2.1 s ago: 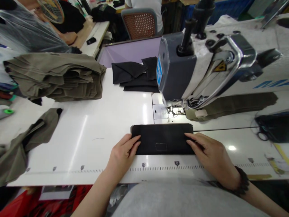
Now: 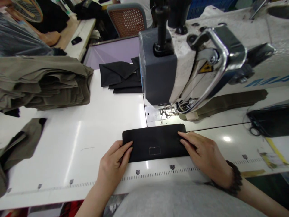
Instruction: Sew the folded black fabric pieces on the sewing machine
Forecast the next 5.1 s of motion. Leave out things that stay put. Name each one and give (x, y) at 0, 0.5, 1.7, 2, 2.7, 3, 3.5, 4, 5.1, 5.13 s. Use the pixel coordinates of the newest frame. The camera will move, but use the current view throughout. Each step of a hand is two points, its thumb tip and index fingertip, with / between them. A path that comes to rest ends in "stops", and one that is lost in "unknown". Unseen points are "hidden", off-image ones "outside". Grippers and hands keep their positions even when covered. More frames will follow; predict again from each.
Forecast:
folded black fabric piece: (154, 143) (156, 145) (154, 141) (154, 141) (151, 119) (153, 118) (152, 116) (152, 113) (145, 101) (144, 101)
left hand: (130, 148)/(133, 142) (129, 148)/(133, 142) (155, 150)/(144, 132) (150, 151)/(134, 130) (160, 125)/(150, 107) (163, 124)/(157, 113) (162, 122)/(157, 110) (162, 120)/(158, 110) (161, 125)/(160, 123) (160, 124)/(160, 122)
right hand: (183, 140)/(177, 134) (182, 144)/(178, 134) (157, 153)/(153, 140) (159, 151)/(152, 139) (169, 132)/(164, 125) (171, 130)/(166, 124) (171, 127)/(165, 121) (171, 126)/(165, 119) (169, 131)/(165, 125) (169, 130)/(165, 124)

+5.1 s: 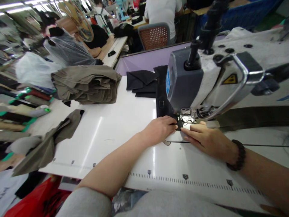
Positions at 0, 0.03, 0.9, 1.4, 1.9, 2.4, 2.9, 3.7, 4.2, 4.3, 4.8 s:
folded black fabric piece: (163, 105) (163, 105) (162, 98) (161, 99) (163, 99) (154, 131) (155, 132) (153, 114) (152, 113) (151, 111) (154, 145)
left hand: (177, 130)/(176, 128) (177, 129)/(176, 127) (176, 122)/(176, 120) (176, 122)/(176, 120) (176, 122)/(176, 119) (183, 148)/(180, 141) (179, 146)/(181, 140) (175, 125)/(177, 123) (175, 122)/(176, 119) (173, 120)/(175, 117) (166, 170)/(173, 159)
right hand: (185, 137)/(182, 131) (185, 136)/(181, 130) (185, 132)/(180, 126) (184, 132)/(180, 126) (184, 132)/(181, 126) (189, 141)/(186, 139) (188, 147)/(185, 144) (184, 134)/(180, 125) (184, 134)/(181, 127) (185, 134)/(182, 128) (195, 129)/(195, 131)

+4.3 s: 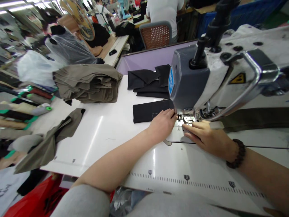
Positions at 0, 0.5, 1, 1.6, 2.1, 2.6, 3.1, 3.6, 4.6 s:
folded black fabric piece: (153, 111) (156, 145) (155, 147) (172, 129) (171, 119) (171, 118) (171, 118) (171, 117) (166, 107)
left hand: (175, 120)/(177, 117) (167, 170)/(174, 159) (140, 139)/(136, 118) (176, 145)/(175, 131) (178, 128)/(177, 119) (177, 125)/(176, 117) (177, 125)/(177, 117) (177, 124)/(177, 116) (178, 123)/(178, 122)
right hand: (187, 134)/(184, 129) (197, 129)/(197, 132) (197, 131)/(198, 135) (191, 144)/(187, 140) (188, 136)/(184, 129) (187, 133)/(183, 126) stops

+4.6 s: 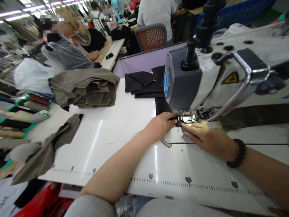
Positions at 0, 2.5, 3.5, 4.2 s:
folded black fabric piece: (164, 108) (154, 124) (150, 134) (155, 138)
overlapping pair of sewn black fabric pieces: (147, 94) (136, 105) (132, 114) (132, 115)
left hand: (177, 124)/(177, 123) (174, 129)/(171, 126) (175, 134)/(174, 130) (179, 149)/(180, 145)
right hand: (186, 133)/(182, 126) (194, 127)/(193, 125) (187, 135)/(181, 125) (190, 152)/(185, 146)

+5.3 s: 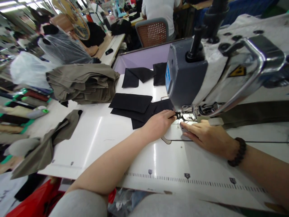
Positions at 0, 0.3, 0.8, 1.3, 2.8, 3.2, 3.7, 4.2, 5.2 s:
folded black fabric piece: (154, 115) (154, 112) (155, 107) (153, 68) (153, 79) stops
black fabric piece with olive reverse: hidden hidden hidden hidden (248, 111) (271, 122) (215, 184) (182, 152) (170, 151)
overlapping pair of sewn black fabric pieces: (132, 105) (132, 104) (129, 103) (136, 68) (138, 74) stops
left hand: (174, 122)/(176, 120) (174, 119)/(176, 118) (144, 128)/(149, 113) (151, 97)/(153, 87) (151, 138)/(157, 131) (151, 137)/(156, 131) (177, 185)/(189, 184) (148, 157)/(153, 154) (145, 153)/(149, 144)
right hand: (184, 132)/(182, 125) (185, 132)/(182, 125) (186, 133)/(180, 125) (187, 132)/(180, 126) (237, 118)/(232, 120) outside/(274, 137) outside (211, 166)/(205, 154) (203, 154)/(196, 148)

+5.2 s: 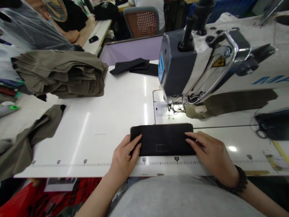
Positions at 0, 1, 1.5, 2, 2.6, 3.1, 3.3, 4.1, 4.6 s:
black fabric piece with olive reverse: (162, 140) (161, 139) (163, 140) (164, 142) (165, 141) (161, 141) (162, 138) (157, 141) (159, 114)
left hand: (139, 144)/(143, 135) (139, 142)/(143, 134) (138, 143)/(140, 135) (138, 145)/(140, 136) (138, 146)/(140, 136) (147, 145)/(151, 137) (162, 145)/(155, 132) (141, 145)/(137, 130) (163, 116)/(161, 107)
right hand: (189, 140)/(184, 135) (187, 136)/(184, 132) (187, 139)/(186, 133) (186, 141)/(186, 134) (187, 142)/(188, 133) (179, 142)/(168, 138) (166, 143)/(163, 133) (175, 141)/(170, 130) (173, 129)/(169, 123)

